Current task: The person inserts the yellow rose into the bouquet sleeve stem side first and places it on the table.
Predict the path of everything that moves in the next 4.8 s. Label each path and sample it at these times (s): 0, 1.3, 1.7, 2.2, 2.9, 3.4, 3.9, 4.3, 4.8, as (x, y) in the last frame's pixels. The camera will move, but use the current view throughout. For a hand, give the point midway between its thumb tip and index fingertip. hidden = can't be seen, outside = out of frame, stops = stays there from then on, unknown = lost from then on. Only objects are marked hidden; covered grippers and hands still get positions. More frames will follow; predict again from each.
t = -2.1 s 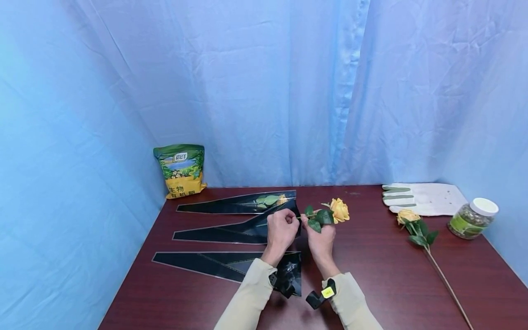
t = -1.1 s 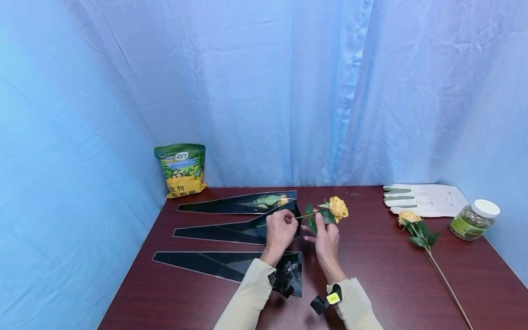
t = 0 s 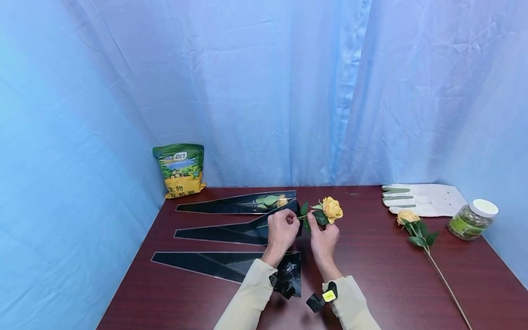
right hand: (315, 211) (310, 213) (310, 212) (311, 211) (309, 211) (323, 206) (329, 201) (335, 196) (336, 195)

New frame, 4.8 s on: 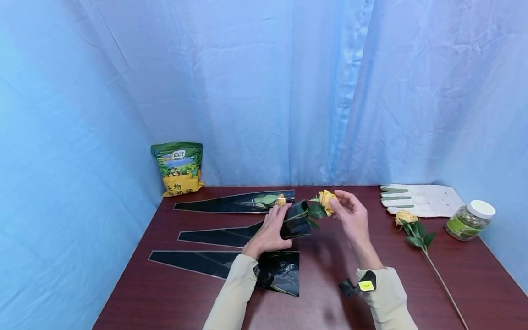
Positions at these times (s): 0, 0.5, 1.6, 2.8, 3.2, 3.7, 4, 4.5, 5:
yellow rose: (323, 204) (326, 199) (322, 202) (312, 212) (310, 218) (309, 217) (309, 217) (307, 217) (303, 220)
right hand: (335, 195) (338, 190) (332, 193) (323, 205) (319, 210) (319, 213) (319, 214) (319, 213) (313, 216)

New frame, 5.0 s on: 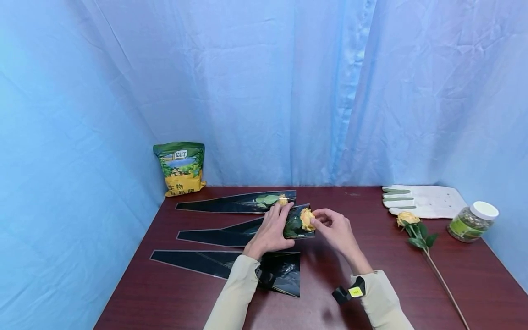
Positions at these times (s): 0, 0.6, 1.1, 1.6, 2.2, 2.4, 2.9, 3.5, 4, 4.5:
yellow rose: (304, 220) (300, 219) (295, 219) (290, 220) (282, 222) (279, 225) stops
black bouquet sleeve: (246, 233) (245, 232) (244, 230) (243, 229) (236, 226) stops
left hand: (298, 220) (298, 218) (297, 217) (295, 217) (286, 218) (284, 218) (285, 222) stops
right hand: (315, 216) (314, 215) (310, 216) (303, 221) (297, 229) (295, 231) (295, 228) (298, 233) (298, 231) (303, 228)

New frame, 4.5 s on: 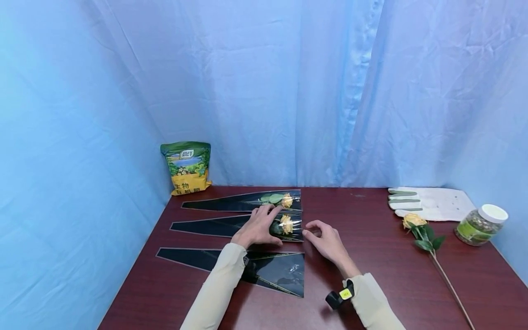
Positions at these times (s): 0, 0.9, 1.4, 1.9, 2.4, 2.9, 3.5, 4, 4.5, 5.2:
black bouquet sleeve: (217, 261) (217, 261) (217, 261) (217, 261) (217, 261) (228, 264) (228, 262) stops
left hand: (287, 223) (282, 237) (285, 250) (288, 259) (289, 264) (289, 265) (290, 266) (289, 263) stops
right hand: (308, 228) (317, 241) (309, 268) (306, 272) (307, 270) (306, 268) (299, 268) (300, 258) (301, 252) (297, 248)

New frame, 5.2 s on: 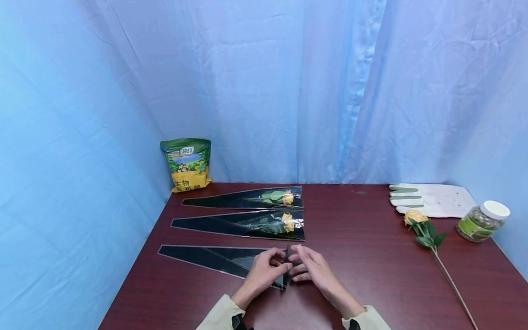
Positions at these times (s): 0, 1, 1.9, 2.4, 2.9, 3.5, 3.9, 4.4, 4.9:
right hand: (298, 245) (297, 248) (294, 250) (299, 251) (301, 254) (303, 255) (302, 255) (301, 253) (302, 258)

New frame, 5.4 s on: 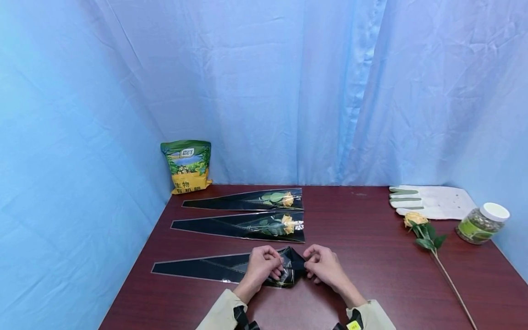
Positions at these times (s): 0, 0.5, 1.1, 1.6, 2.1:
right hand: (308, 260) (310, 260) (305, 254) (333, 237) (384, 222)

